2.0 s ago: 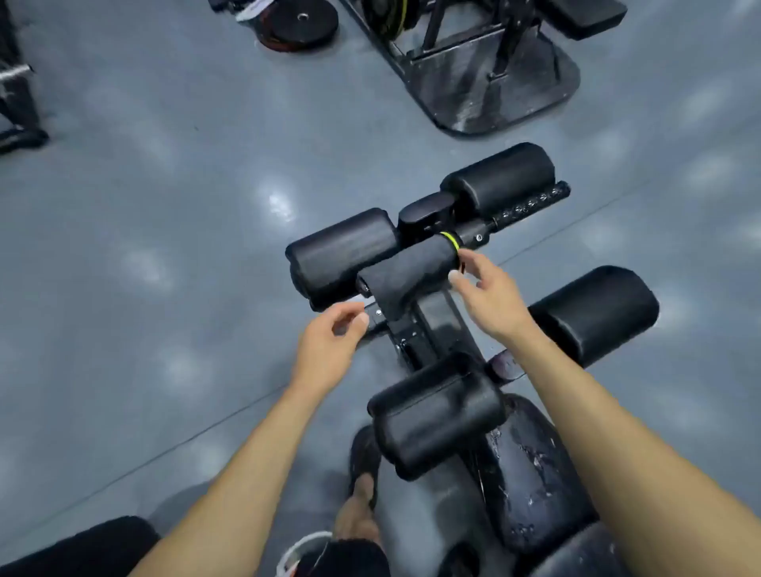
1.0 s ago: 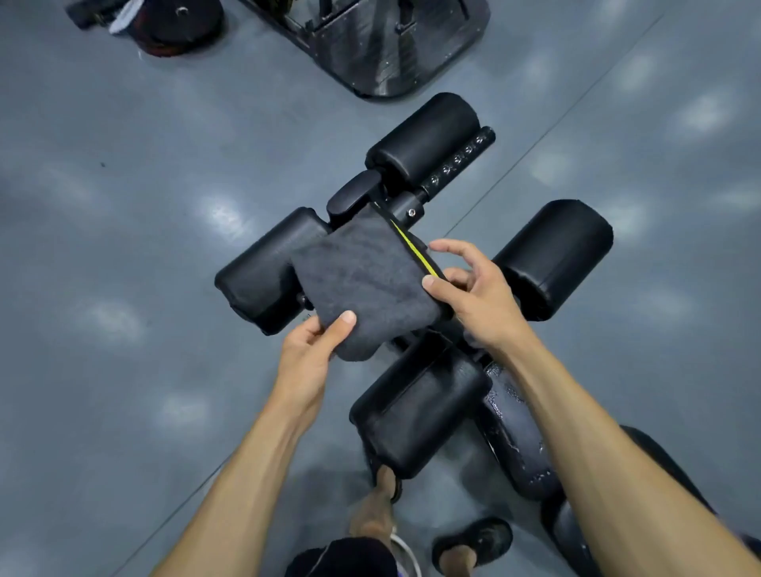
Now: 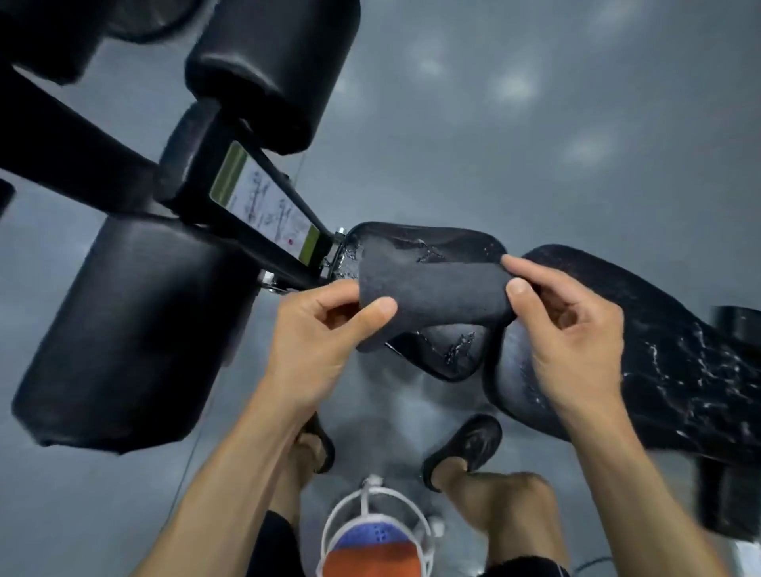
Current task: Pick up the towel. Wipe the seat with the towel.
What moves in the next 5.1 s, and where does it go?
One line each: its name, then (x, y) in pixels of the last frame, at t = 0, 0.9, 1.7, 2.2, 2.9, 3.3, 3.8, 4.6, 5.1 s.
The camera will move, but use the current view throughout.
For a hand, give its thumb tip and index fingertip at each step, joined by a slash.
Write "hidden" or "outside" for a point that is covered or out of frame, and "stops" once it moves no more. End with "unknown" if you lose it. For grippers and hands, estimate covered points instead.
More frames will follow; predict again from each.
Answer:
dark gray towel with yellow trim: (434, 295) (380, 355) (380, 512) (415, 504) (549, 424) (458, 369) (446, 385) (406, 366) (370, 324)
left hand: (388, 302)/(392, 293) (351, 346)/(350, 345) (362, 500)/(360, 496) (394, 481)/(400, 465) (402, 369)/(410, 363) (391, 337)/(398, 334) (384, 337)/(390, 337) (337, 329)/(343, 329) (306, 325)/(314, 325)
right hand: (517, 281)/(509, 259) (438, 340)/(444, 328) (427, 508)/(435, 502) (433, 525)/(435, 477) (554, 425)/(561, 399) (421, 376)/(458, 344) (411, 395)/(438, 362) (372, 380)/(401, 343) (336, 335)/(365, 299)

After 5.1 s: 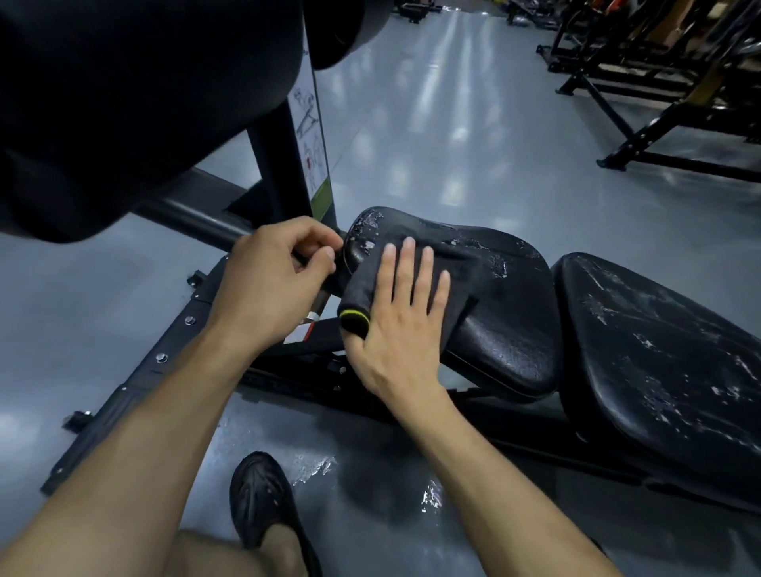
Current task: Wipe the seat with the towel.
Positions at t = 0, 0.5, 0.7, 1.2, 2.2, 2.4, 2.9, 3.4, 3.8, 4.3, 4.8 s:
dark gray towel with yellow trim: (409, 289) (386, 273) (431, 320) (381, 269) (361, 278) (363, 213) (382, 212) (380, 210) (351, 224) (341, 268) (312, 249)
left hand: (328, 247)/(343, 244) (311, 244)/(325, 238) (323, 245)/(337, 236) (305, 221)/(318, 211) (306, 213)/(320, 207) (300, 212)/(313, 205) (298, 214)/(313, 206) (271, 213)/(286, 207) (268, 208)/(282, 201) (251, 209)/(262, 199) (237, 206)/(247, 197)
right hand: (353, 318)/(401, 253) (335, 307)/(376, 242) (387, 383)/(408, 297) (341, 320)/(356, 248) (324, 331)/(316, 294) (344, 227)/(348, 240) (367, 202)/(373, 218) (358, 196)/(381, 215) (315, 275)/(325, 275) (308, 304)/(323, 312) (268, 248)/(293, 228)

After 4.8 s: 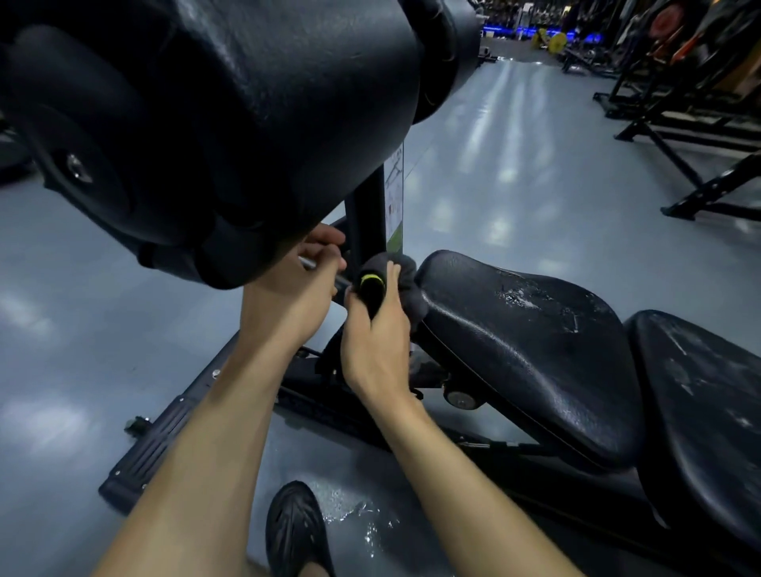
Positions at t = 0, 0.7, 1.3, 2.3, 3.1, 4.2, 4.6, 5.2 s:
dark gray towel with yellow trim: (390, 292) (645, 339) (592, 364) (430, 252) (570, 403) (590, 362) (630, 382) (608, 318)
left hand: (330, 248)/(339, 240) (383, 258)/(397, 252) (379, 299)/(404, 294) (347, 275)/(371, 268) (357, 320)/(382, 316) (465, 366)/(478, 341) (487, 349)/(497, 324) (489, 283)/(493, 274)
right hand: (354, 289)/(371, 268) (702, 296)/(658, 288) (534, 366)/(554, 317) (391, 273)/(416, 283) (568, 423)/(532, 391) (558, 368)/(563, 317) (594, 384)/(602, 338) (603, 293)/(595, 307)

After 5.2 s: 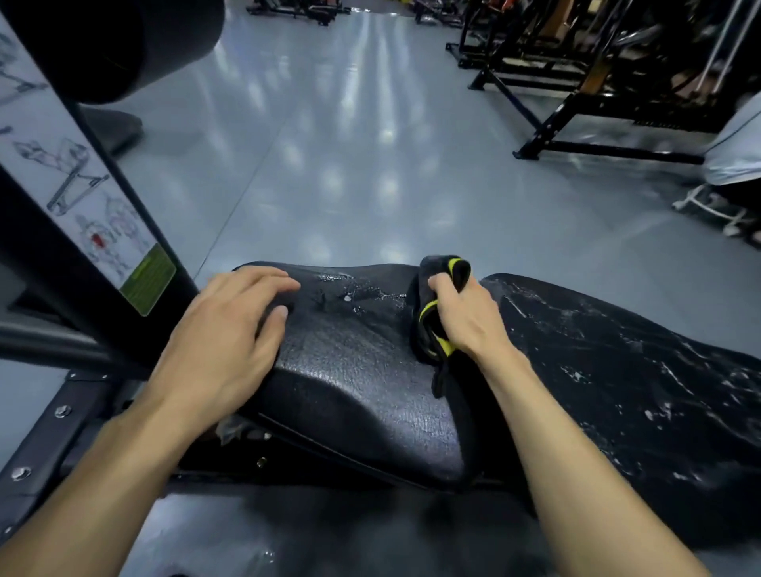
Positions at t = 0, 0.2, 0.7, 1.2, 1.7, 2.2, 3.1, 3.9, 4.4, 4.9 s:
dark gray towel with yellow trim: (445, 305) (461, 328) (445, 291) (431, 287) (363, 276) (315, 274) (414, 282) (391, 259) (231, 266) (191, 278)
left hand: (282, 312)/(296, 293) (278, 301)/(294, 287) (246, 315)/(263, 294) (211, 306)/(229, 283) (191, 305)/(216, 266) (175, 301)/(199, 250) (187, 309)/(208, 260) (172, 305)/(191, 244) (89, 294)/(126, 238) (69, 315)/(110, 270)
right hand: (433, 280)/(433, 294) (437, 316)/(449, 281) (430, 270)/(430, 291) (406, 265)/(418, 271) (334, 254)/(353, 282) (286, 256)/(308, 277) (397, 264)/(411, 284) (373, 237)/(387, 265) (190, 274)/(223, 288) (152, 331)/(191, 329)

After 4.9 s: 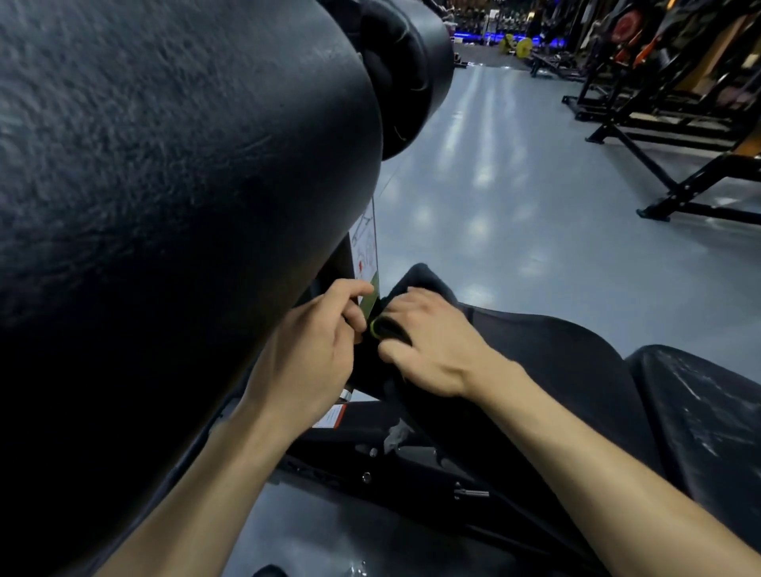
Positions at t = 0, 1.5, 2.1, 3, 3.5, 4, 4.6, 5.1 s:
dark gray towel with yellow trim: (411, 305) (555, 542) (576, 453) (496, 424) (576, 496) (618, 523) outside outside
left hand: (336, 320)/(371, 291) (346, 435)/(381, 380) (403, 387)/(441, 356) (393, 356)/(430, 341) (421, 362)/(438, 331) (558, 464)/(564, 432) (584, 484)/(574, 455) (620, 478)/(584, 448)
right hand: (381, 343)/(398, 346) outside (521, 479)/(518, 389) (445, 484)/(482, 387) (532, 541)/(571, 462) (572, 561)/(622, 491) outside/(655, 550) outside

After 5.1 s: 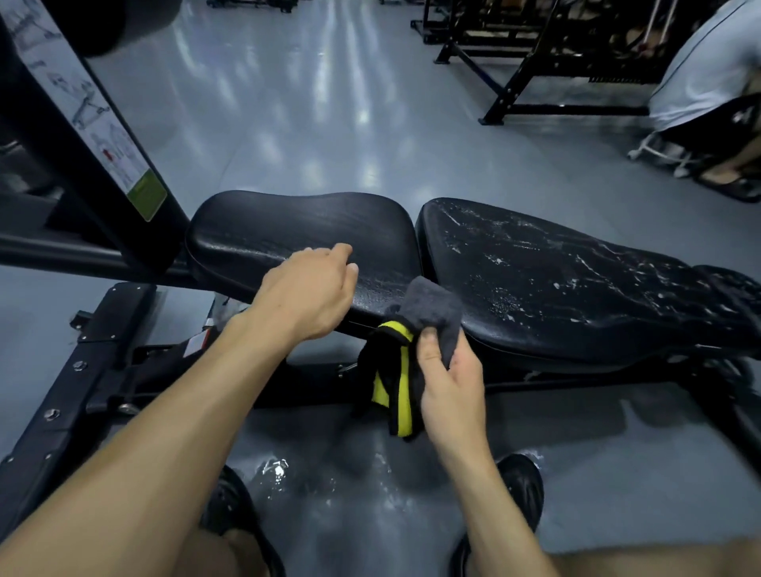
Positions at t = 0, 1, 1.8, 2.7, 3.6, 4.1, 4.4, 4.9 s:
dark gray towel with yellow trim: (411, 347) (484, 324) (495, 320) (490, 308) (478, 278) (466, 262) (460, 218) (451, 205)
left hand: (350, 260)/(342, 258) (382, 275)/(386, 274) (383, 281)/(383, 286) (407, 279)/(415, 282) (394, 260)/(413, 246) (394, 244)/(412, 234) (391, 243)/(412, 233) (385, 244)/(409, 240)
right hand: (425, 324)/(417, 310) (449, 356)/(468, 301) (472, 302)/(497, 274) (442, 335)/(488, 274) (445, 275)/(467, 234) (444, 269)/(448, 227) (441, 207)/(447, 186) (437, 187)/(443, 202)

